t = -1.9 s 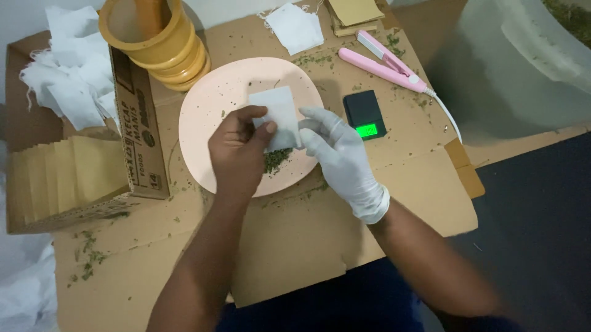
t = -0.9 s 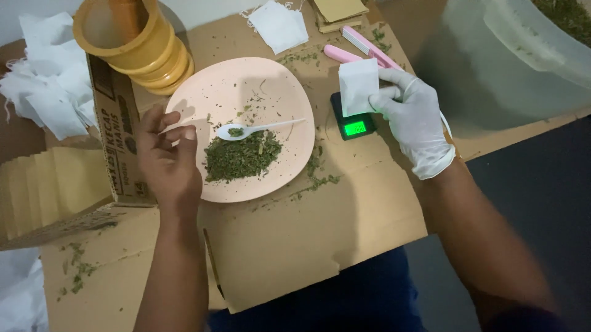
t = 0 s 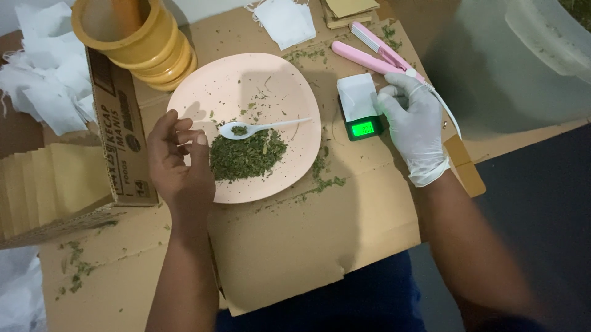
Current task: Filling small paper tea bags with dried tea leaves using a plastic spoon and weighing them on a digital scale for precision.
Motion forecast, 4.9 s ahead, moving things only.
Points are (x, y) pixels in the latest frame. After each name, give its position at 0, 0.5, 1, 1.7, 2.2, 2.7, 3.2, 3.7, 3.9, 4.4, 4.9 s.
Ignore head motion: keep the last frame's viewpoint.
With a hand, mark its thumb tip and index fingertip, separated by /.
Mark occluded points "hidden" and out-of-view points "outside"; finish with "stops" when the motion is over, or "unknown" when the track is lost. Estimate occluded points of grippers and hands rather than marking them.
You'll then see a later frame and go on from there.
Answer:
white paper tea bag: (357, 97) (357, 97) (357, 97) (357, 97) (357, 97) (357, 97) (358, 98) (359, 101) (359, 102) (359, 101) (283, 108)
left hand: (196, 138)/(173, 114) (196, 140)/(172, 119) (197, 140)/(170, 119) (195, 141)/(171, 120) (195, 141)/(172, 120) (189, 141)/(168, 119) (189, 141)/(166, 119) (191, 143)/(171, 121) (191, 143)/(169, 121) (193, 143)/(171, 121) (212, 140)/(203, 122)
right hand: (381, 97)/(387, 76) (390, 91)/(392, 72) (391, 90)/(392, 71) (390, 90)/(392, 72) (390, 90)/(392, 72) (380, 72)/(343, 49) (365, 71)/(348, 74) (371, 66)/(346, 67) (368, 74)/(347, 76) (377, 65)/(355, 73) (295, 78)/(270, 57)

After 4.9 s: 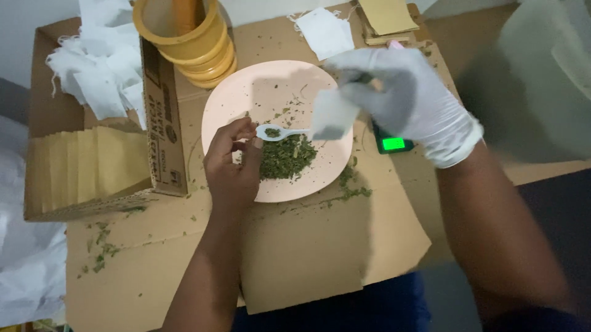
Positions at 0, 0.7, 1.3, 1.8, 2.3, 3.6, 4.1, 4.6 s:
white paper tea bag: (332, 114) (229, 133) (230, 132) (228, 132) (229, 132) (227, 131) (230, 131) (232, 134)
white plastic spoon: (293, 132) (293, 132) (291, 129) (288, 120) (289, 121) (288, 124) (289, 126) (289, 119)
left hand: (255, 138)/(249, 120) (224, 130)/(221, 127) (215, 123)/(221, 134) (215, 123)/(222, 129) (216, 124)/(222, 131) (212, 125)/(224, 123) (215, 126)/(225, 127) (219, 126)/(224, 129)
right hand: (344, 88)/(325, 66) (291, 122)/(281, 109) (305, 129)/(304, 124) (307, 120)/(299, 111) (305, 123)/(297, 114) (303, 126)/(297, 117) (303, 127)/(298, 119) (307, 122)/(300, 112)

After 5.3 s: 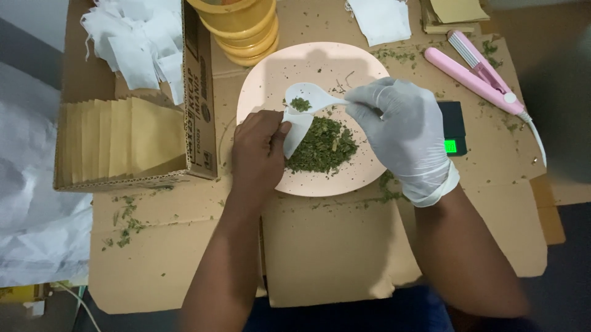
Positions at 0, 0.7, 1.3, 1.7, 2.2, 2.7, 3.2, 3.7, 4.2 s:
white paper tea bag: (295, 132) (296, 130) (296, 128) (296, 126) (296, 126) (297, 127) (296, 126) (258, 108) (278, 111)
white plastic spoon: (332, 100) (329, 100) (329, 99) (328, 98) (329, 98) (328, 96) (331, 94) (334, 110) (337, 117)
left hand: (284, 122)/(287, 124) (282, 118)/(286, 119) (282, 118)/(285, 117) (282, 118)/(286, 119) (281, 117)/(285, 114) (281, 118)/(285, 115) (281, 117)/(285, 113) (242, 107)/(263, 99) (260, 114)/(267, 97)
right hand: (352, 103)/(347, 92) (353, 103)/(345, 97) (353, 100)/(347, 93) (351, 99)/(343, 94) (351, 100)/(344, 92) (350, 99)/(343, 94) (352, 101)/(345, 92) (351, 112)/(346, 103) (302, 117)/(301, 101)

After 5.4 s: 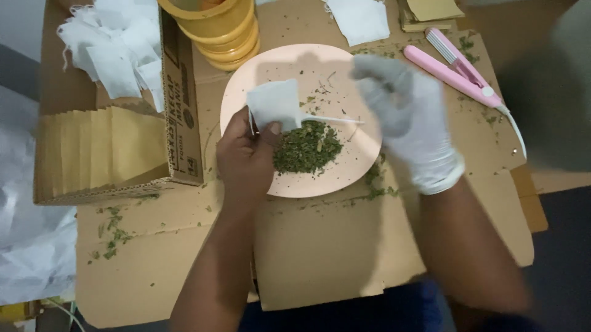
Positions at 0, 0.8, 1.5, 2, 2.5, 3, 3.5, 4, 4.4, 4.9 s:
white paper tea bag: (275, 105) (271, 103) (270, 105) (268, 105) (286, 112) (297, 117) (305, 115) (300, 119) (311, 111) (426, 81)
left hand: (275, 125)/(261, 101) (269, 121)/(261, 100) (265, 122)/(260, 100) (266, 124)/(258, 102) (286, 128)/(272, 106) (290, 136)/(276, 109) (275, 128)/(286, 120) (285, 130)/(295, 124) (290, 148)/(293, 129) (267, 127)/(251, 102)
right hand: (360, 78)/(354, 65) (440, 109)/(434, 89) (436, 112)/(433, 90) (433, 109)/(431, 89) (390, 119)/(389, 102) (304, 124)/(314, 100) (312, 121)/(319, 97) (302, 127)/(308, 102) (316, 120)/(323, 87) (430, 95)/(434, 52)

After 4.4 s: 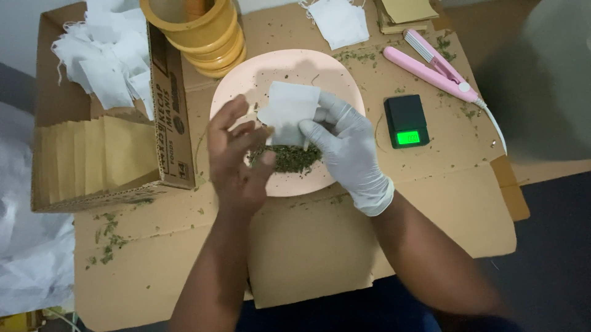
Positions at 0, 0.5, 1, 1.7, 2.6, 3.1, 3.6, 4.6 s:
white paper tea bag: (292, 113) (397, 82) (420, 93) (408, 102) stops
left hand: (270, 149)/(273, 131) (250, 130)/(234, 107) stops
right hand: (296, 122)/(301, 91) (402, 94)/(402, 54) (430, 100)/(414, 94) (421, 104)/(423, 73) (462, 83)/(460, 64) (465, 82)/(466, 63) (464, 82)/(463, 64) (424, 87)/(427, 67)

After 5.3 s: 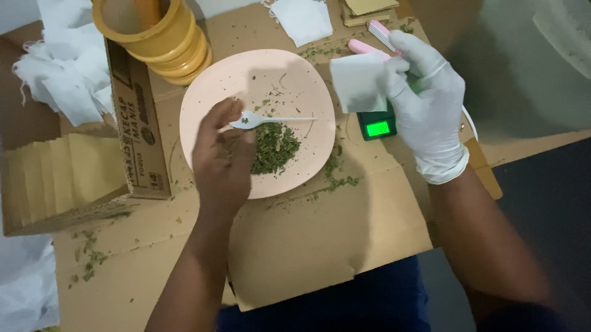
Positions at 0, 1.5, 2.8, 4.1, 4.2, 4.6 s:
white paper tea bag: (359, 83) (262, 107) stops
left hand: (248, 133)/(232, 103) (256, 125)/(247, 107) stops
right hand: (386, 60)/(380, 33) (388, 96)/(370, 96) (386, 101)/(371, 97) (397, 118)/(389, 77) (395, 118)/(387, 78) (400, 113)/(391, 75)

